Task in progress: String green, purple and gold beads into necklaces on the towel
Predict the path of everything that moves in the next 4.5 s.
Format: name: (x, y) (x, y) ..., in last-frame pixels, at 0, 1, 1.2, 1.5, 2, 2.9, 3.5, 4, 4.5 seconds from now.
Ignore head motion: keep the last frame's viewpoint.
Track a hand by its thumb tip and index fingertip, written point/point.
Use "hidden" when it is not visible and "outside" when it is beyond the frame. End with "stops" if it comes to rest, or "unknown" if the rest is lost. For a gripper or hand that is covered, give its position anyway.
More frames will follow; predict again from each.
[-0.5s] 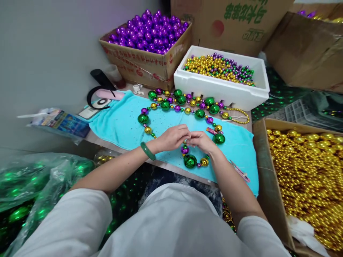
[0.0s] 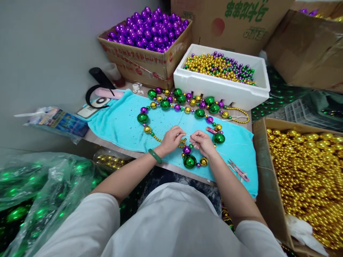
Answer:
green, purple and gold bead necklace: (181, 131) (182, 130) (183, 130) (182, 133) (182, 132) (182, 136) stops
left hand: (184, 134)/(185, 138) (184, 132)/(181, 135) (187, 133)/(183, 135) (183, 135)/(179, 137) (181, 133)/(178, 135) (188, 147)/(189, 151) (190, 150)/(191, 154) (188, 154)/(189, 157) (193, 151)/(191, 154)
right hand: (191, 136)/(194, 137) (199, 130)/(203, 134) (200, 127)/(206, 131) (196, 131)/(203, 132) (196, 135)/(202, 136) (196, 136)/(200, 138) (199, 135)/(204, 139) (199, 138)/(203, 141) (198, 134)/(205, 136)

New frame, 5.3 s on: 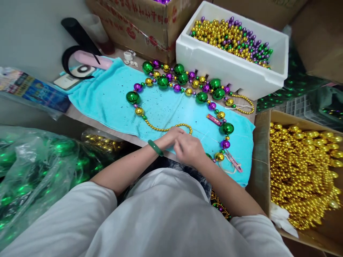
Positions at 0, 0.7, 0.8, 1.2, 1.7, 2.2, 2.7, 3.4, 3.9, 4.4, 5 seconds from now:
green, purple and gold bead necklace: (180, 125) (181, 124) (180, 123) (181, 120) stops
right hand: (176, 142)/(177, 146) (168, 159)/(170, 159) (183, 144)/(185, 147) (189, 141)/(186, 135) (195, 168)/(187, 164) (187, 139)/(182, 131) (195, 135)/(195, 136) (190, 126)/(196, 128) (193, 125)/(195, 129) (201, 126)/(199, 128) (193, 119)/(191, 121)

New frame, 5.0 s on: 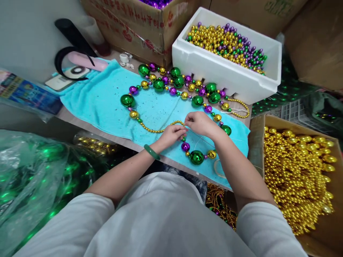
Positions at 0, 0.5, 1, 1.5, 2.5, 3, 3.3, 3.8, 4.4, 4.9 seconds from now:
right hand: (188, 123)/(186, 125) (193, 127)/(192, 129) (188, 126)/(186, 126) (183, 125)/(181, 126) (186, 136)/(183, 138) (183, 139)/(180, 139) (188, 132)/(186, 132) (183, 135)/(182, 134) (185, 134)/(185, 134) (189, 133)/(189, 134)

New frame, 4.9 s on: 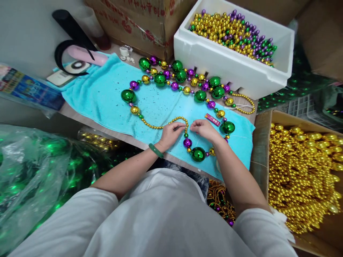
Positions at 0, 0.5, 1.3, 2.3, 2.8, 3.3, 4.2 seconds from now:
left hand: (184, 128)/(186, 127) (174, 132)/(175, 135) (176, 120)/(178, 120) (180, 121)/(179, 126) (180, 120)/(182, 124) (181, 126)/(182, 130) (192, 124)/(190, 129)
right hand: (191, 129)/(191, 130) (208, 133)/(205, 134) (199, 120)/(204, 124) (194, 127)/(196, 128) (194, 123)/(197, 124) (196, 125)/(197, 127) (192, 125)/(188, 120)

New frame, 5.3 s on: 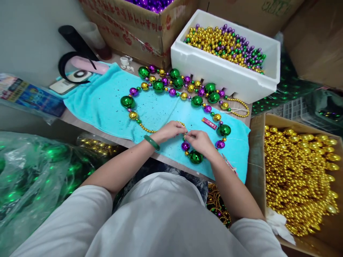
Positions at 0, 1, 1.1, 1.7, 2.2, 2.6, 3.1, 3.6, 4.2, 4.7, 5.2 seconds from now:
green, purple and gold bead necklace: (176, 122) (176, 120) (176, 120) (177, 120) (177, 121) (176, 124) (174, 119) (189, 123) (183, 121) (182, 125) (182, 124)
pink thread snips with loop: (230, 165) (230, 165) (230, 165) (230, 165) (230, 165) (230, 165) (230, 165) (230, 165) (227, 164) (214, 157) (202, 154)
left hand: (187, 131)/(185, 134) (171, 132)/(172, 137) (173, 132)/(173, 136) (178, 122)/(179, 124) (180, 123)/(179, 126) (182, 127)/(178, 132) (189, 124)/(190, 124) (203, 137)/(201, 139) (191, 130)/(187, 132) (196, 137)/(192, 139) (197, 141)/(194, 143)
right hand: (187, 135)/(186, 138) (209, 135)/(208, 136) (207, 134)/(207, 135) (199, 125)/(201, 126) (196, 127)/(198, 128) (192, 128)/(196, 130) (185, 128)/(184, 130) (213, 111)/(215, 117) (228, 164)/(226, 161) (216, 155)/(208, 150) (196, 152)/(195, 145)

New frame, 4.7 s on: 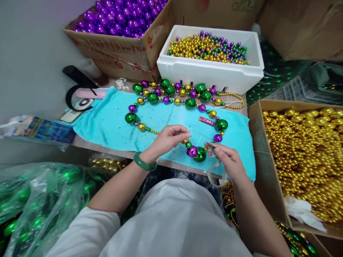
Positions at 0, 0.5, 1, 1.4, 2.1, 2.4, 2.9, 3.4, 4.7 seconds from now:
green, purple and gold bead necklace: (176, 126) (176, 126) (177, 126) (177, 128) (175, 128) (174, 126) (171, 122) (169, 123) (172, 124)
pink thread snips with loop: (214, 151) (201, 151) (203, 150) (211, 144) (249, 171) (237, 156) stops
pink lighter: (207, 121) (207, 121) (207, 121) (207, 121) (207, 121) (207, 121) (201, 116) (196, 127) (194, 138)
left hand: (192, 135)/(189, 137) (193, 138)/(191, 141) (196, 139)/(193, 141) (198, 142)/(195, 144) (184, 143)/(189, 147) (184, 145)/(186, 147) (180, 130)/(180, 128) (183, 129)/(182, 127) (187, 133)/(186, 133)
right hand: (214, 148)/(207, 146) (196, 149)/(194, 143) (196, 148)/(194, 143) (199, 147)/(197, 135) (237, 166)/(237, 161) (227, 130)/(226, 128) (202, 120)/(200, 116) (196, 126)/(190, 127) (192, 128)/(191, 139)

